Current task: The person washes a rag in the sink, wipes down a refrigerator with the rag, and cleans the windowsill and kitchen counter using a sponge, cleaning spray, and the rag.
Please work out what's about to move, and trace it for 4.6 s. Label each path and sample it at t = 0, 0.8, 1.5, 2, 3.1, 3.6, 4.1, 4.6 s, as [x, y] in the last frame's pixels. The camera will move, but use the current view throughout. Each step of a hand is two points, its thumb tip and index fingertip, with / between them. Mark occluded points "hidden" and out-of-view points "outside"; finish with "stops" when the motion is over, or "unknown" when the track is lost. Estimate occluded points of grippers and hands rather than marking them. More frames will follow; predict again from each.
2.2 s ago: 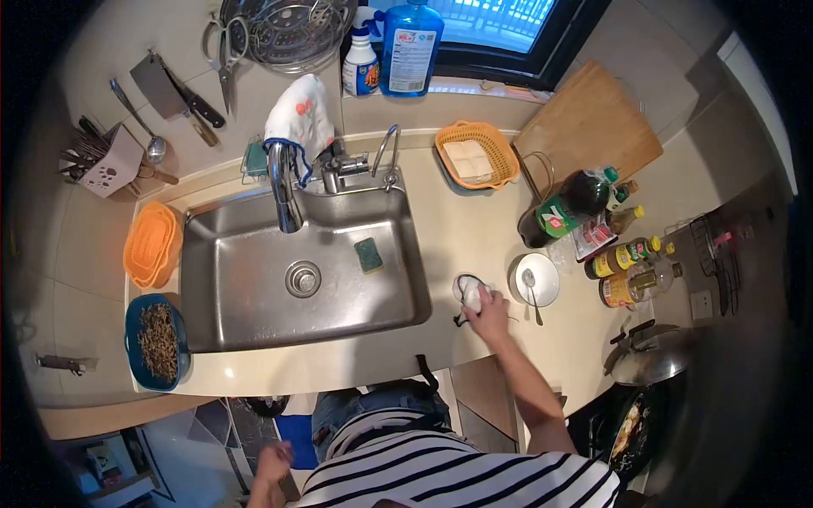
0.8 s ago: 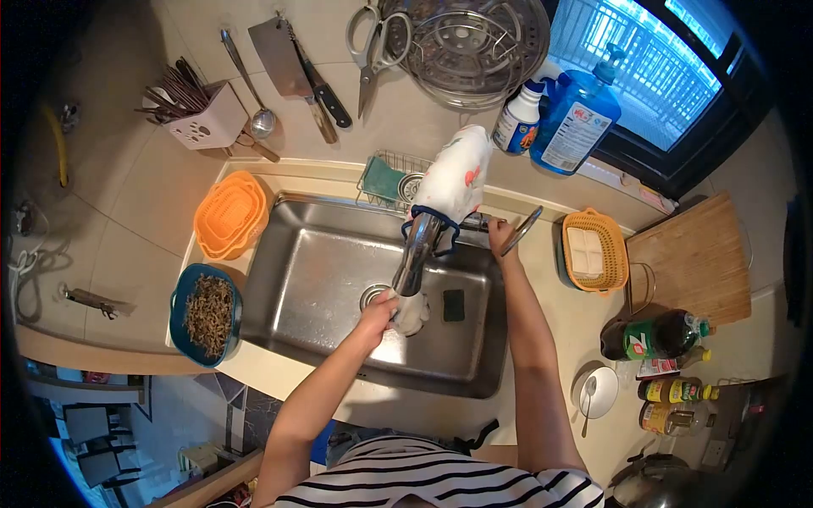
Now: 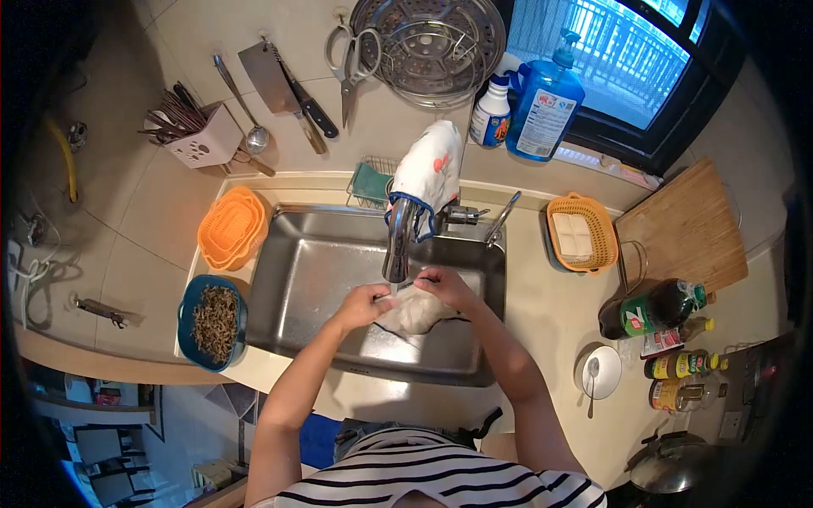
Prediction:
white rag with dark blue trim: [414, 312] [391, 329] [385, 308] [390, 315] [363, 310] [407, 316] [367, 331] [344, 337]
green and yellow sponge: [450, 300] [450, 300] [450, 300] [450, 300] [450, 300] [450, 300] [417, 315] [395, 318]
left hand: [394, 306]/[385, 303] [380, 288]/[392, 294] [378, 308]/[384, 297] [382, 294]/[387, 298] [357, 322]/[349, 297] [407, 302]/[409, 298] [363, 317]/[367, 319] [341, 330]/[345, 331]
right hand: [416, 286]/[422, 287] [378, 283]/[385, 288] [379, 316]/[380, 297] [363, 318]/[370, 306] [378, 314]/[377, 301] [422, 288]/[420, 291] [412, 310]/[418, 305] [397, 308]/[394, 309]

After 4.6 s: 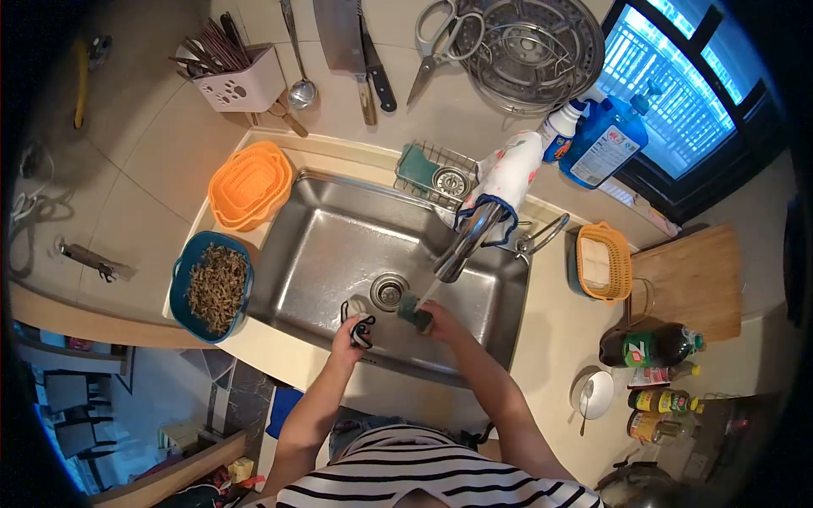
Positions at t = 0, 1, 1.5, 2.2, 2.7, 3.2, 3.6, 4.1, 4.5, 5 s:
white rag with dark blue trim: [358, 324] [360, 322] [359, 322] [359, 320] [358, 320] [358, 319] [361, 322] [371, 329] [381, 324] [434, 301]
green and yellow sponge: [414, 311] hidden hidden [427, 306] [402, 294] [405, 295] [407, 297] [447, 275] [475, 259] [506, 241]
left hand: [357, 315]/[361, 318] [358, 314]/[363, 316] [356, 314]/[363, 315] [355, 312]/[361, 314] [355, 312]/[359, 314] [356, 313]/[359, 315] [358, 313]/[362, 315] [367, 319]/[369, 320] [381, 311]/[384, 313] [434, 281]/[441, 283]
right hand: [420, 302]/[415, 302] [409, 285]/[410, 292] [396, 277]/[398, 285] [431, 291]/[415, 282] [398, 284]/[396, 273] [405, 267]/[405, 283] [400, 271]/[399, 281] [406, 278]/[405, 274] [409, 283]/[411, 285] [501, 243]/[529, 220]

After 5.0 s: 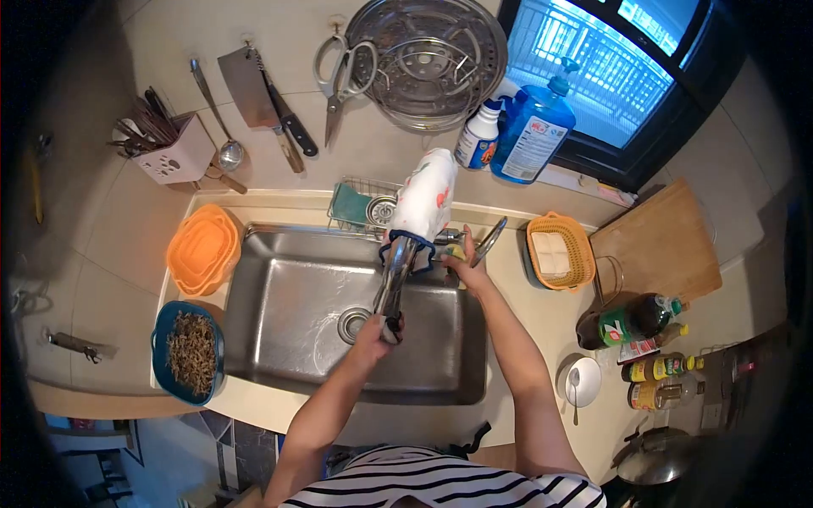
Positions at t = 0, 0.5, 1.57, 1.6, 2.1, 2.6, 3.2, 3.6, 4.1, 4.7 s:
white rag with dark blue trim: [391, 330] [341, 352] [351, 353] [353, 352] [380, 353] [374, 349] [402, 362] [403, 345] [388, 342] [368, 345]
green and yellow sponge: [453, 255] hidden [359, 203] stops
left hand: [388, 311]/[394, 311] [337, 340]/[341, 343] [344, 343]/[354, 345] [346, 342]/[358, 343] [390, 359]/[388, 359] [383, 348]/[384, 354] [406, 383]/[402, 382] [392, 343]/[391, 330] [375, 349]/[377, 341] [363, 346]/[347, 324]
right hand: [445, 260]/[470, 230] [405, 311]/[409, 323] [384, 308]/[388, 287] [382, 331]/[386, 309] [385, 349]/[376, 342] [387, 354]/[385, 327] [411, 356]/[401, 349] [402, 356]/[397, 344] [407, 334]/[407, 319] [395, 348]/[392, 322]

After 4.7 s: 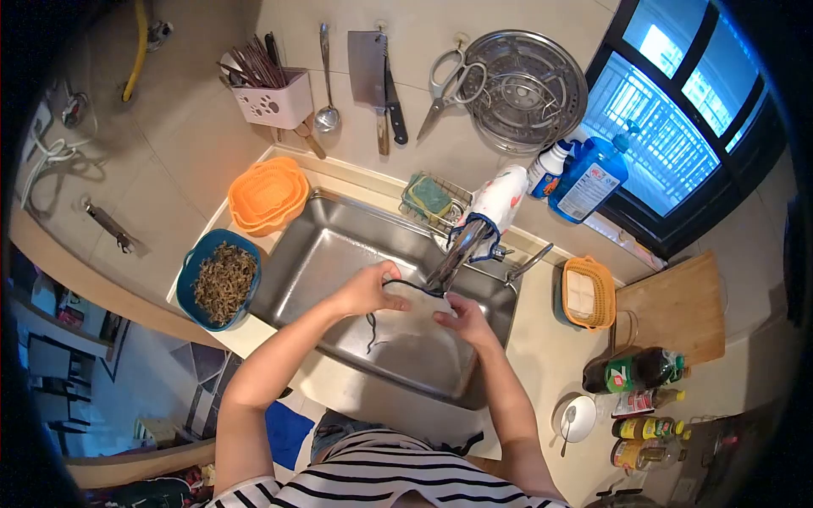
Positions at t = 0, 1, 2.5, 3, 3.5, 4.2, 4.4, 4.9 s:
white rag with dark blue trim: [409, 315] [350, 374] hidden hidden hidden hidden hidden hidden
left hand: [409, 310]/[400, 289] [343, 356]/[350, 352] outside unknown
right hand: [430, 327]/[433, 305] [373, 359]/[364, 366] unknown

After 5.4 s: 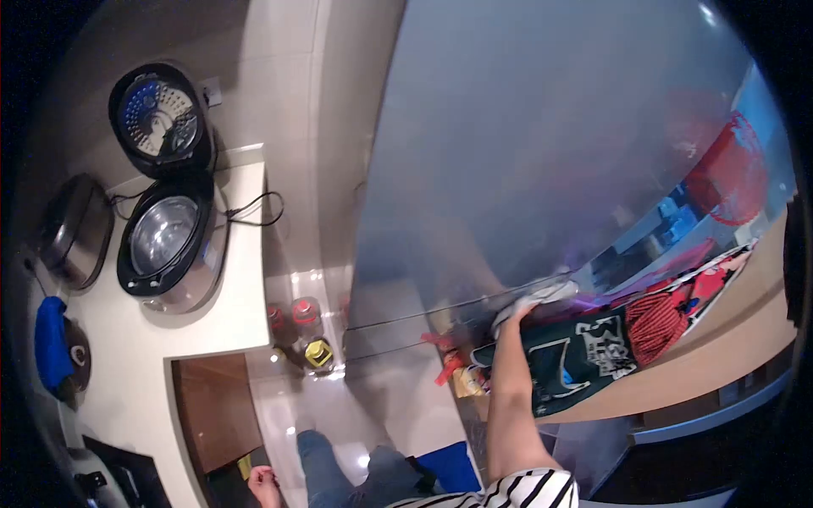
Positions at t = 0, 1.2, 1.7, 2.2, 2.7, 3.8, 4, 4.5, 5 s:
white rag with dark blue trim: [533, 301] [355, 360] [343, 360] [333, 378] [460, 337] [358, 350] [393, 351] [391, 368] [422, 361]
left hand: [266, 468]/[269, 470] [295, 458]/[295, 455] [292, 475]/[291, 475] [311, 408]/[310, 406] [349, 374]/[341, 357] [342, 369]/[329, 343] [339, 368]/[326, 345] [321, 365]/[317, 347] [311, 364]/[310, 344]
right hand: [495, 290]/[504, 286] [331, 352]/[328, 354] [331, 355]/[331, 354] [323, 374]/[320, 372] [424, 333]/[425, 325] [394, 348]/[394, 343] [407, 349]/[408, 345] [394, 359]/[395, 354] [412, 357]/[415, 353]

